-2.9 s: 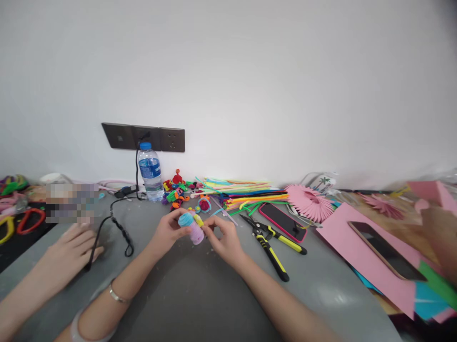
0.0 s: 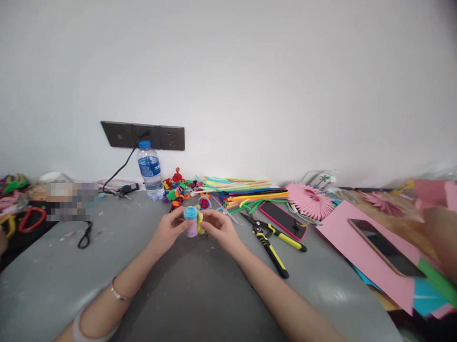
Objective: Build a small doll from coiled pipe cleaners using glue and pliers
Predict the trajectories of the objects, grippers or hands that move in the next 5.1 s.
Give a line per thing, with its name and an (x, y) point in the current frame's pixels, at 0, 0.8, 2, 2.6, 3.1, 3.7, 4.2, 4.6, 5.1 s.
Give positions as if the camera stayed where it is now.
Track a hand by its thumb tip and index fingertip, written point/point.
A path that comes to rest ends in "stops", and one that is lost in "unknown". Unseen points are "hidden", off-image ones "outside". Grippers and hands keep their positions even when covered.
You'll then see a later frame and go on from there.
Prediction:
purple and blue coiled doll body: (191, 221) (192, 219) (198, 217) (197, 216) (214, 204) (213, 203) (206, 217) (199, 228) (197, 221)
yellow and purple pipe cleaner doll arm: (201, 223) (201, 217) (207, 214) (207, 215) (221, 200) (221, 199) (211, 210) (206, 221) (204, 218)
yellow and purple pipe cleaner doll arm: hidden hidden (202, 233) (202, 233) (202, 233) (203, 234) (186, 233) (191, 239) (193, 230)
left hand: (195, 221)/(196, 216) (197, 223)/(193, 211) (180, 204)/(182, 217) (191, 215)/(190, 230) (194, 231)/(202, 220) (195, 225)/(198, 227) (185, 223)/(183, 227) (190, 229)/(186, 231) (192, 219)/(187, 223)
right hand: (201, 224)/(198, 216) (199, 226)/(199, 213) (204, 219)/(202, 210) (204, 220)/(203, 211) (218, 205)/(218, 200) (218, 204)/(218, 201) (209, 215)/(207, 213) (202, 229)/(203, 223) (199, 224)/(202, 220)

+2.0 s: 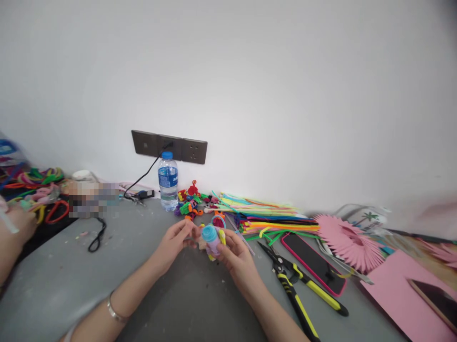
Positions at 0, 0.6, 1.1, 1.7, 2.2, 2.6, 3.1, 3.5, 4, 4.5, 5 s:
purple and blue coiled doll body: (211, 239) (211, 238) (230, 227) (230, 226) (220, 241) (211, 253) (209, 244) (212, 240) (208, 237) (204, 243) (206, 243)
yellow and purple pipe cleaner doll arm: (222, 237) (222, 238) (240, 222) (240, 222) (227, 233) (220, 245) (219, 241) (222, 238) (218, 236) stops
yellow and purple pipe cleaner doll arm: (211, 256) (211, 256) (211, 256) (214, 258) (195, 253) (200, 261) (204, 251) (208, 246) (204, 243) (205, 253) (208, 254)
left hand: (194, 222)/(194, 236) (204, 235)/(200, 252) (205, 253)/(215, 243) (207, 248)/(209, 250) (196, 244)/(193, 246) (201, 251)/(196, 252) (204, 240)/(198, 243) (204, 242)/(201, 235) (202, 240)/(200, 228) (202, 252)/(205, 234) (203, 253)/(204, 232)
right hand: (218, 243)/(216, 231) (218, 244)/(217, 233) (236, 229)/(234, 223) (236, 229)/(235, 223) (224, 240)/(221, 236) (215, 255)/(216, 246) (211, 249)/(215, 242) (215, 244)/(219, 241) (212, 255)/(216, 240) (213, 261)/(210, 242) (215, 248)/(208, 242)

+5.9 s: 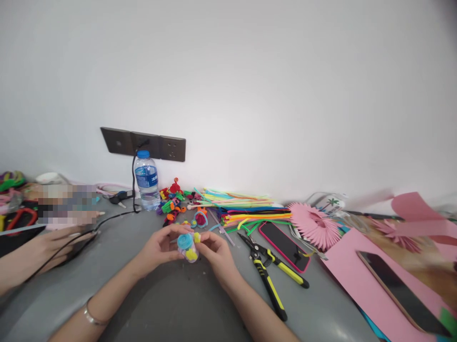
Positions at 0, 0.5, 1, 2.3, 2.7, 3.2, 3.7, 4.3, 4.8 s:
purple and blue coiled doll body: (186, 246) (182, 240) (184, 239) (195, 276) (174, 233) (163, 224) (153, 216) (160, 212) (162, 221)
yellow and purple pipe cleaner doll arm: (197, 237) (192, 234) (193, 233) (232, 262) (235, 264) stops
yellow and purple pipe cleaner doll arm: (191, 255) (184, 246) (189, 242) hidden (191, 259) stops
pink hot glue gun: hidden (63, 248) (63, 248) (63, 248) (63, 248) (63, 248) (82, 230) (78, 209) (168, 209)
left hand: (184, 255)/(186, 236) (179, 245)/(180, 225) (184, 241)/(185, 222) (194, 288)/(200, 268) (167, 227)/(175, 217) unknown
right hand: (194, 244)/(197, 243) (198, 241)/(193, 244) (196, 241)/(201, 241) (230, 264)/(236, 263) (219, 228)/(221, 225) (54, 238)/(50, 235) (34, 261)/(56, 253) (62, 241)/(65, 220) (158, 247)/(181, 233)

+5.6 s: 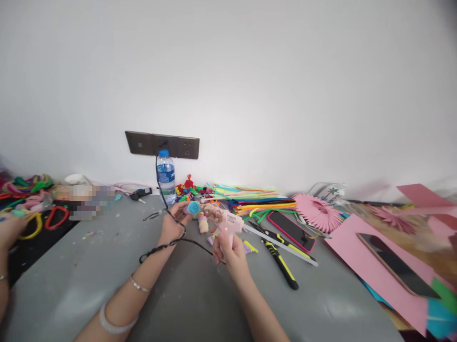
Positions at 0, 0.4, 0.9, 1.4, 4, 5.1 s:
pink hot glue gun: (225, 222) (222, 226) (226, 224) (227, 225) (104, 214) (119, 235)
left hand: (196, 215)/(191, 205) (194, 215)/(193, 204) (195, 214)/(193, 205) (194, 215)/(193, 204) (200, 217)/(197, 213) (193, 208)/(190, 205)
right hand: (219, 232)/(210, 237) (214, 234)/(208, 241) (216, 233)/(219, 252) (217, 233)/(221, 253) (99, 235)/(117, 206) (202, 220)/(206, 225)

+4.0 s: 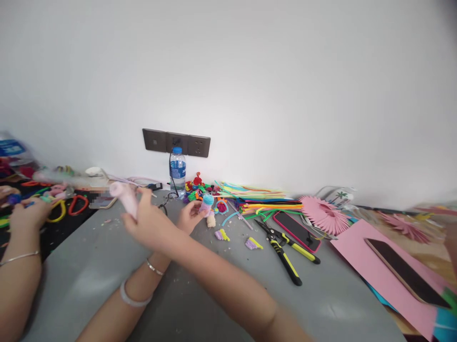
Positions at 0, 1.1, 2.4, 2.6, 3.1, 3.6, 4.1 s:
purple and blue coiled doll body: (206, 205) (199, 197) (213, 210) stops
pink hot glue gun: (127, 199) (135, 222) stops
beige doll head with decorated purple hat: (211, 219) (209, 216) (226, 195) stops
left hand: (208, 211)/(205, 207) (202, 202)/(199, 199) (214, 216)/(212, 211) stops
right hand: (123, 218)/(136, 195) (209, 214)/(213, 219) (225, 197)/(225, 193) stops

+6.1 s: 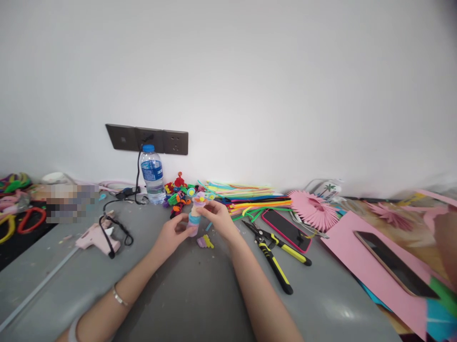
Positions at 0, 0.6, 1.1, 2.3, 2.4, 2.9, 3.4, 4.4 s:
right hand: (197, 208)/(197, 207) (189, 215)/(192, 214) (190, 214)/(192, 211) (191, 213)/(208, 216) stops

